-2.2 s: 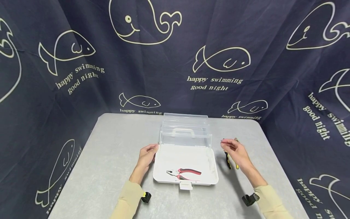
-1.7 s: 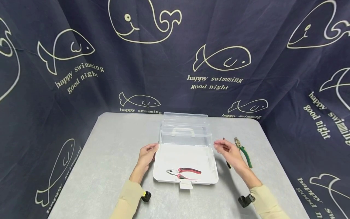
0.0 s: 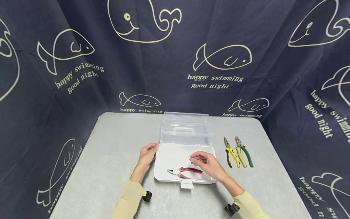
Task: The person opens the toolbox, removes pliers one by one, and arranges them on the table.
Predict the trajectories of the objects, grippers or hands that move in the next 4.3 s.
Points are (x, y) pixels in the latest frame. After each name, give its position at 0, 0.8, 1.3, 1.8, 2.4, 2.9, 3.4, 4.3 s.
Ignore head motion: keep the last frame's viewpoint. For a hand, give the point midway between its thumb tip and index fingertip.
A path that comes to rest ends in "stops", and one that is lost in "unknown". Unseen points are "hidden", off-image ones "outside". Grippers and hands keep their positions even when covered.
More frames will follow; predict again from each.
red and black pliers: (184, 172) (184, 172) (184, 172) (183, 172) (183, 173) (185, 173) (189, 170) (197, 165)
right hand: (194, 161) (188, 167) (186, 168) (184, 171) (184, 176) (186, 177) (187, 173) (195, 163)

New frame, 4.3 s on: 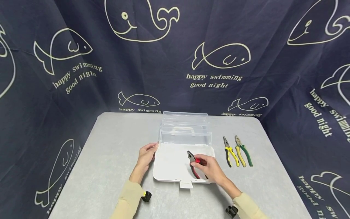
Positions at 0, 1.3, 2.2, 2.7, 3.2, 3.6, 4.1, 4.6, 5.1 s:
red and black pliers: (196, 164) (210, 155) (221, 151) (228, 150) (234, 149) (239, 149) (245, 148) (252, 149) (257, 149)
right hand: (194, 163) (215, 152) (226, 148) (233, 146) (241, 145) (245, 143) (252, 142) (260, 143) (264, 143)

